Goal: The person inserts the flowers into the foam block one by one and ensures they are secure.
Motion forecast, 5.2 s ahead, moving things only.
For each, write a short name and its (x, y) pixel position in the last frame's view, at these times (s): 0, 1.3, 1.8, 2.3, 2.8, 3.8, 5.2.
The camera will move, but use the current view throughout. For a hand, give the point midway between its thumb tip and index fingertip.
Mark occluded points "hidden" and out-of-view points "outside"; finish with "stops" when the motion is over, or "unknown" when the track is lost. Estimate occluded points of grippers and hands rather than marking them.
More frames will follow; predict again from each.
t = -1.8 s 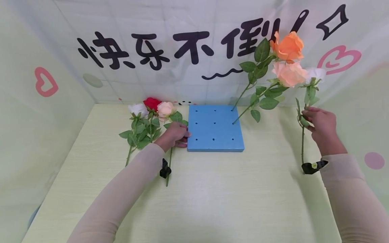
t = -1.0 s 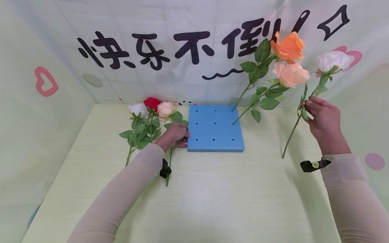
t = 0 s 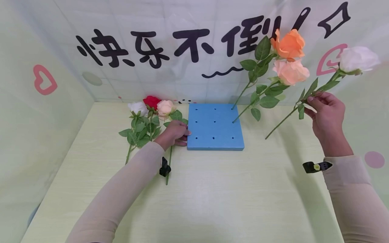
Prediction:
white rose: (317, 91) (312, 88) (295, 90) (286, 91) (281, 93) (282, 95) (286, 98)
left hand: (183, 130) (184, 131) (184, 131) (184, 132) (184, 132) (183, 131) (164, 136)
right hand: (301, 96) (291, 93) (273, 94) (265, 98) (259, 102) (262, 103) (243, 131)

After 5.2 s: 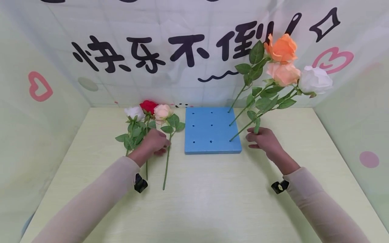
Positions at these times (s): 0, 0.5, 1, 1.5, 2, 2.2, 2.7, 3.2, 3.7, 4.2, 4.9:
pale pink rose: (170, 134) (170, 134) (171, 135) (175, 132) (174, 125) (173, 122) (169, 113) (164, 103) (157, 92) (155, 85) (158, 77)
left hand: (162, 140) (164, 143) (165, 147) (169, 143) (168, 135) (167, 132) (165, 127) (164, 119) (162, 109) (162, 100) (166, 91)
right hand: (240, 133) (232, 138) stops

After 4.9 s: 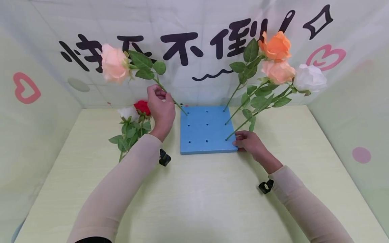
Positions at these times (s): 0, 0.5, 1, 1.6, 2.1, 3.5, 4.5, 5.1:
pale pink rose: (150, 76) (155, 74) (158, 74) (163, 75) (162, 74) stops
left hand: (160, 91) (164, 89) (166, 89) (169, 92) (169, 91) (143, 104) (132, 129) (137, 137)

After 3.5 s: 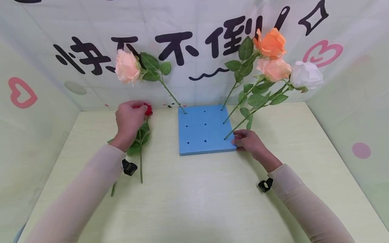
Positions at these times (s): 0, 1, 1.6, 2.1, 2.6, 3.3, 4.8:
red rose: (141, 136) (141, 136) (142, 136) (143, 136) (143, 132) (138, 121) (128, 108)
left hand: (140, 105) (130, 130) (135, 138) (134, 138) (135, 130) (136, 121) (134, 109)

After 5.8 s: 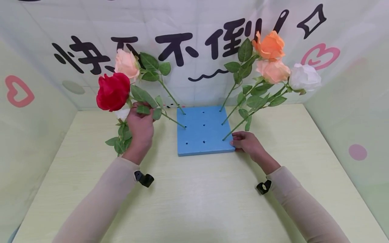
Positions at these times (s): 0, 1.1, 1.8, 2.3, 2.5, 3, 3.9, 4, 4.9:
red rose: (142, 103) (158, 102) (161, 99) (162, 99) (162, 99) (157, 98) stops
left hand: (146, 107) (159, 105) (162, 102) (163, 104) (163, 104) (160, 101) (138, 110) (133, 111) (109, 126)

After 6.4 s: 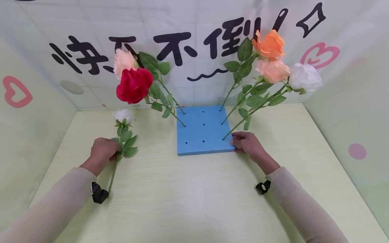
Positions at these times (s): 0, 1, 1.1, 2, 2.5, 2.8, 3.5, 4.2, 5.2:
white rose: (120, 145) (118, 137) (118, 135) (106, 124) (111, 123) (120, 123) (133, 129) (145, 124) (161, 117)
left hand: (114, 148) (116, 137) (116, 135) (118, 127) (123, 124) (128, 124) (146, 126) (156, 126) (165, 124)

